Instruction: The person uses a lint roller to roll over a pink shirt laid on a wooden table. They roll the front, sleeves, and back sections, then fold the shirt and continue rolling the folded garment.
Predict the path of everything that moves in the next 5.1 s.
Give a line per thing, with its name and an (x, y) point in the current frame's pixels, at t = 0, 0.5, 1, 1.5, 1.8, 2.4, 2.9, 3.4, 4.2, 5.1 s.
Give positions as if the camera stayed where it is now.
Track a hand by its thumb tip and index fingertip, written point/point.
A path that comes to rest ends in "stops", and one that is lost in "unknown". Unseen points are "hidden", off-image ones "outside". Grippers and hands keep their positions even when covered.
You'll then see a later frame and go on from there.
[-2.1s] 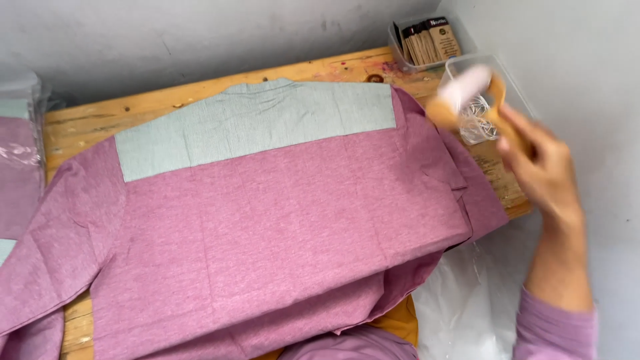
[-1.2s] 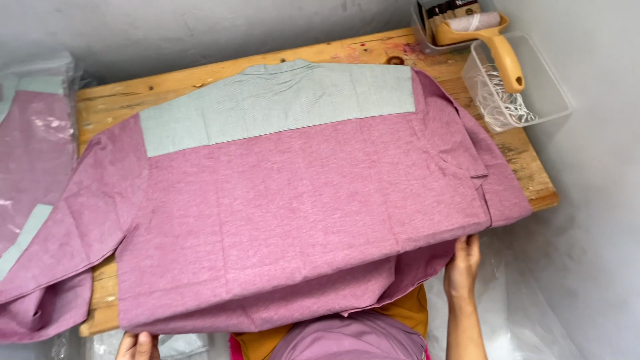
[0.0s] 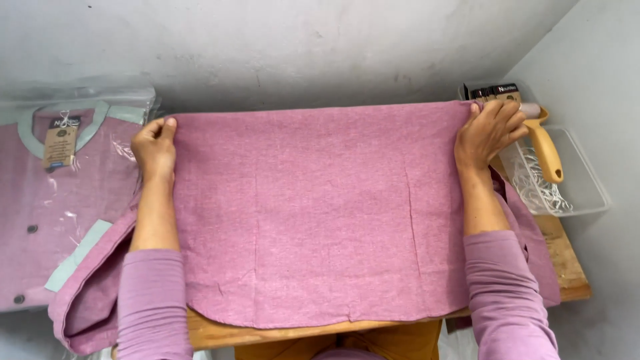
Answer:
lint roller with yellow handle: (533, 128) (533, 128) (518, 115) (508, 84) (279, 155) (322, 137) (216, 130) (434, 157) (485, 231) (517, 266)
left hand: (172, 121)/(175, 124) (182, 133)/(181, 130) (183, 139)/(183, 136) (164, 144)/(164, 131) (149, 147)/(151, 127) (197, 149)/(180, 135) (181, 132)/(175, 136) stops
right hand: (474, 102)/(485, 113) (441, 113)/(437, 110) (527, 118)/(533, 104) (516, 105)/(515, 100) (294, 156)/(288, 147) (332, 137)/(324, 130) (235, 127)/(224, 121) (453, 160)/(448, 147) (504, 250)/(496, 224) (542, 288)/(536, 260)

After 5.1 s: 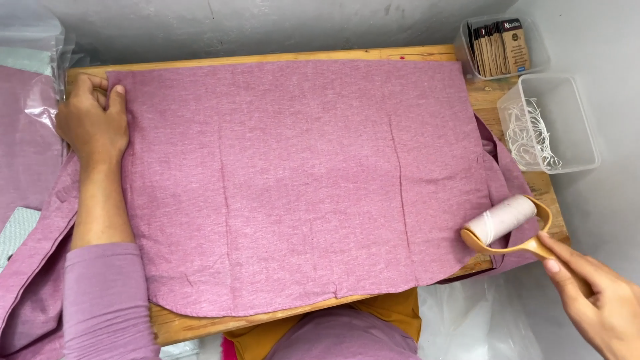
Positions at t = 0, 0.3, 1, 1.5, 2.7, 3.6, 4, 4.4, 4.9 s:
lint roller with yellow handle: (516, 232) (380, 145) (460, 200) (451, 223) (227, 281) (181, 300) (316, 253) (165, 305) (185, 177)
left hand: (118, 86)/(108, 92) (118, 85)/(108, 89) (122, 87)/(112, 87) (128, 145)/(96, 116) (106, 138)/(78, 108) (105, 138)/(75, 104) (101, 137)/(73, 106) (98, 138)/(68, 105) (65, 136)/(59, 105)
right hand: (544, 257)/(538, 227) (404, 169)/(395, 143) (494, 216)/(475, 194) (485, 233)/(463, 211) (260, 274)/(235, 273) (222, 299)/(195, 287) (354, 265)/(321, 254) (213, 305)/(179, 292) (217, 187)/(198, 176)

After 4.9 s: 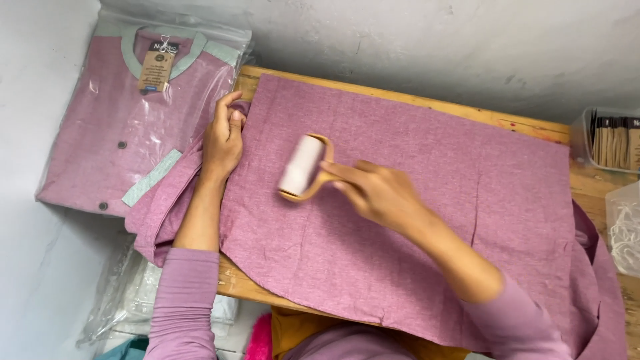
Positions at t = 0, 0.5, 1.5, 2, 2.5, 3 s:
lint roller with yellow handle: (314, 171) (382, 174) (396, 137) (409, 145) (481, 169) (539, 255)
left hand: (234, 115)/(240, 93) (235, 113)/(237, 95) (252, 129)/(246, 100) stops
right hand: (336, 187)/(322, 174) (406, 186)/(390, 174) (413, 148)/(403, 131) (429, 164)/(419, 142) (494, 200)/(496, 172) (561, 291)/(558, 253)

